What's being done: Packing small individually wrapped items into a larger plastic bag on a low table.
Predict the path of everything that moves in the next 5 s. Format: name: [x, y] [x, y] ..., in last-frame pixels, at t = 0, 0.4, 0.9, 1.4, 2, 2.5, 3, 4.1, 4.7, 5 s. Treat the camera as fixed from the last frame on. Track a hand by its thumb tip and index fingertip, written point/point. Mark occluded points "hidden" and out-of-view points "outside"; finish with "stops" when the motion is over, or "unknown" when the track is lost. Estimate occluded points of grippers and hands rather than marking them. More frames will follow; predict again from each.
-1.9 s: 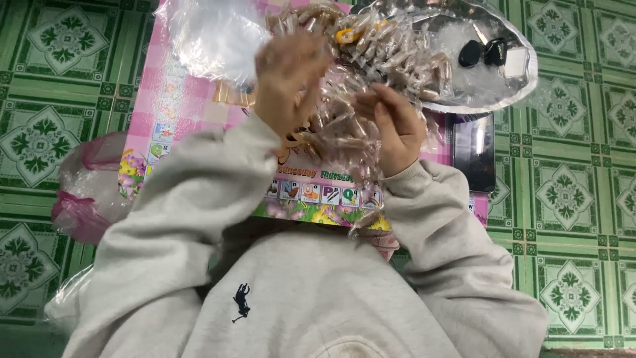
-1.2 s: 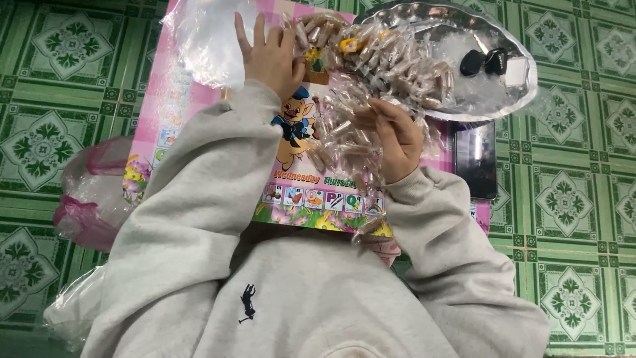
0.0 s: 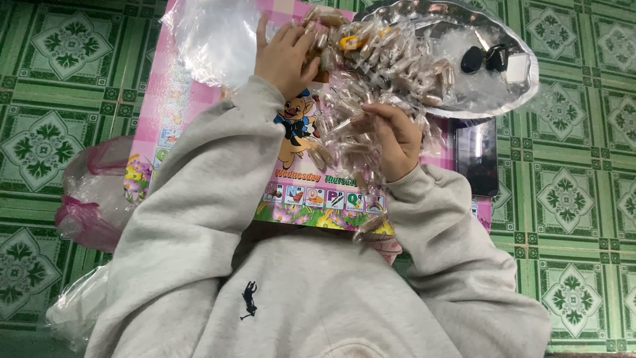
left hand: [316, 56]/[314, 30] [308, 60]/[302, 43] [329, 80]/[335, 88] [321, 70]/[318, 60] [320, 71]/[312, 55] [314, 60]/[307, 53] [313, 61]/[312, 56] [365, 113]/[361, 102] stops
right hand: [377, 121]/[366, 107] [378, 117]/[370, 104] [393, 113]/[383, 99] [395, 113]/[385, 99] [388, 114]/[377, 102] [393, 110]/[378, 98] [390, 111]/[376, 99] [385, 109]/[381, 79] [374, 114]/[386, 78] [379, 110]/[390, 78]

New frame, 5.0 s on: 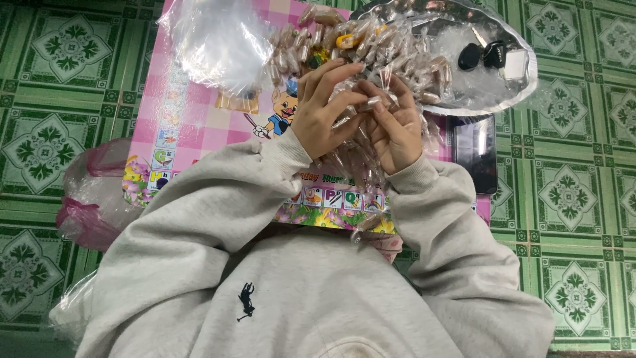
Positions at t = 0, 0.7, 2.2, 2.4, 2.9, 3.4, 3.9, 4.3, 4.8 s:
small tan candy roll: [370, 103] [378, 93] [368, 105] [367, 105] [365, 104] [361, 103] [364, 104] stops
small clear plastic wrapper: [385, 101] [387, 96] [366, 100] [366, 100] [365, 98] [361, 99] [363, 100] [362, 101] [367, 100]
left hand: [362, 111]/[364, 100] [368, 119]/[384, 95] [351, 103]/[351, 69] [356, 101]/[348, 67] [362, 101]/[363, 85] [348, 95]/[350, 95] [353, 95]/[356, 91] [349, 102]/[349, 69] [367, 104]/[371, 110]
right hand: [379, 108]/[390, 76] [388, 102]/[393, 75] [385, 106]/[383, 84] [385, 106]/[385, 82] [378, 108]/[378, 81] [381, 104]/[370, 90] [381, 103]/[373, 94] stops

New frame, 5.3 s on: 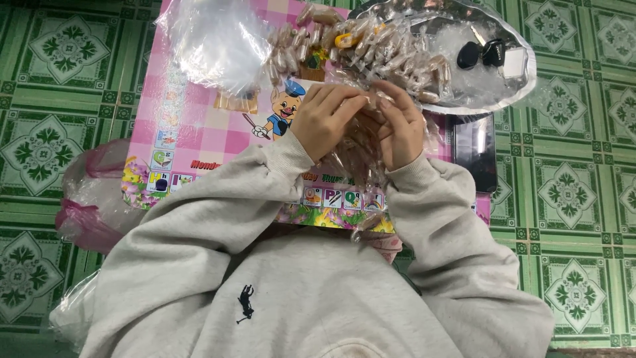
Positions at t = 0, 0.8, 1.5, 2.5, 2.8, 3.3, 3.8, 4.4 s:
small tan candy roll: [369, 99] [360, 95] [358, 94] [356, 89] [354, 85] [356, 82] [352, 81] [347, 83]
small clear plastic wrapper: [369, 98] [361, 95] [359, 93] [357, 88] [355, 84] [357, 81] [353, 80] [348, 82]
left hand: [363, 99]/[368, 97] [356, 96]/[361, 89] [357, 98]/[362, 85] [348, 99]/[349, 70] [343, 93]/[350, 80] [348, 96]/[353, 75] stops
right hand: [384, 102]/[378, 81] [368, 114]/[386, 74] [358, 125]/[384, 71] [363, 129]/[382, 74] [367, 125]/[373, 80] [372, 124]/[374, 79] [375, 124]/[383, 71] [377, 119]/[377, 74]

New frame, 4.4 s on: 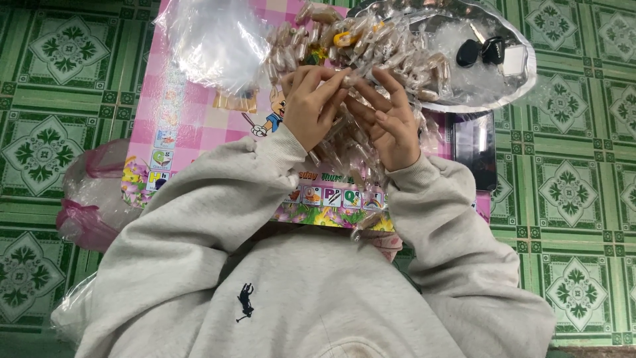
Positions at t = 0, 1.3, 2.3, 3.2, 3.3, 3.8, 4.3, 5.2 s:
small tan candy roll: [347, 82] [344, 91] [363, 124] [359, 112] [353, 110] [360, 114] [352, 120] [368, 121]
small clear plastic wrapper: [348, 81] [344, 91] [363, 124] [359, 112] [353, 110] [360, 112] [352, 118] [366, 119]
left hand: [347, 90]/[350, 69] [351, 94]/[357, 97] [372, 137]/[356, 124] [345, 96]/[352, 97] [341, 91]/[349, 93] [348, 104]/[354, 98] [343, 104]/[348, 90] [364, 124]/[369, 103]
right hand: [377, 118]/[377, 72] [387, 108]/[375, 74] [380, 109]/[355, 99] [385, 108]/[357, 91] [366, 122]/[354, 98] [379, 111]/[373, 135] [367, 124]/[356, 94] [383, 97]/[363, 113]

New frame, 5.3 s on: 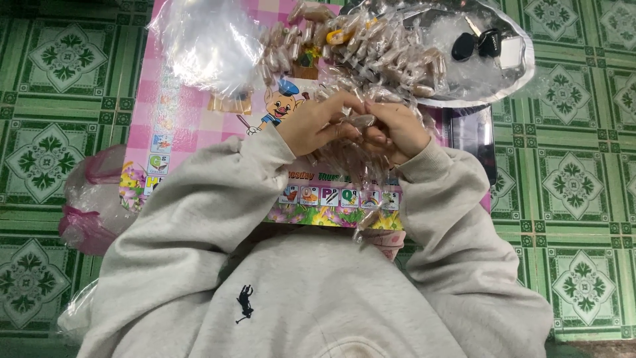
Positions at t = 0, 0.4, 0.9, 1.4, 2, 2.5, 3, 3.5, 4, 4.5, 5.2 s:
small tan candy roll: [363, 121] [357, 112] [348, 119] [353, 118] [365, 123] [351, 117] [360, 126] [354, 121] [354, 123] [362, 120] [364, 127]
small clear plastic wrapper: [362, 120] [357, 112] [348, 119] [353, 116] [365, 123] [351, 117] [360, 126] [354, 121] [354, 123] [362, 120] [364, 127]
left hand: [353, 129]/[360, 110] [358, 112]/[352, 101] [347, 117]/[336, 135] [344, 103]/[354, 88] [359, 133]/[364, 116] [342, 116]/[347, 122] [345, 133]/[358, 117] [342, 122]/[348, 119] [343, 125]/[340, 113] [337, 135]/[353, 116] [350, 127]/[358, 124]
right hand: [372, 101]/[360, 117] [377, 95]/[352, 100] [362, 131]/[346, 112] [370, 111]/[352, 111] [382, 90]/[372, 135] [362, 125]/[347, 101] [380, 107]/[372, 131] [377, 109]/[351, 108] [366, 106]/[368, 127] [381, 94]/[363, 126] [388, 112]/[357, 113]

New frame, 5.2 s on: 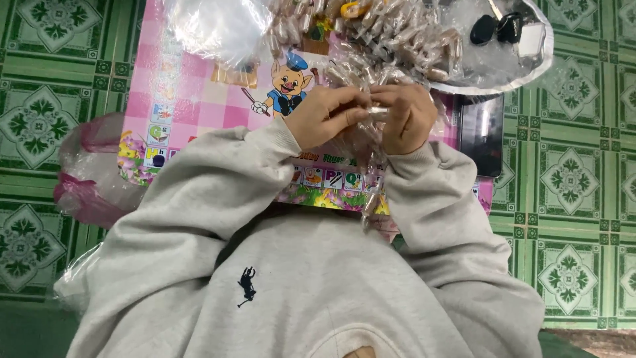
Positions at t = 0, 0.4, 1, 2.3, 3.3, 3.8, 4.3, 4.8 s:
small tan candy roll: [378, 113] [375, 109] [376, 106] [377, 114] [376, 118] [379, 116] [356, 97] hidden
small clear plastic wrapper: [378, 113] [375, 109] [376, 106] [377, 114] [376, 118] [379, 116] [356, 97] hidden
left hand: [364, 113]/[371, 110] [363, 107]/[374, 88] [361, 104]/[371, 92] [362, 112]/[371, 103] [361, 115]/[358, 135] [362, 114]/[365, 121] [257, 45]/[245, 23] [270, 39]/[267, 40]
right hand: [406, 100]/[371, 97] [400, 97]/[380, 107] [406, 88]/[374, 113] [409, 97]/[375, 114] [410, 104]/[375, 120] [404, 98]/[381, 117] [360, 95]/[370, 91] [365, 93]/[367, 82]

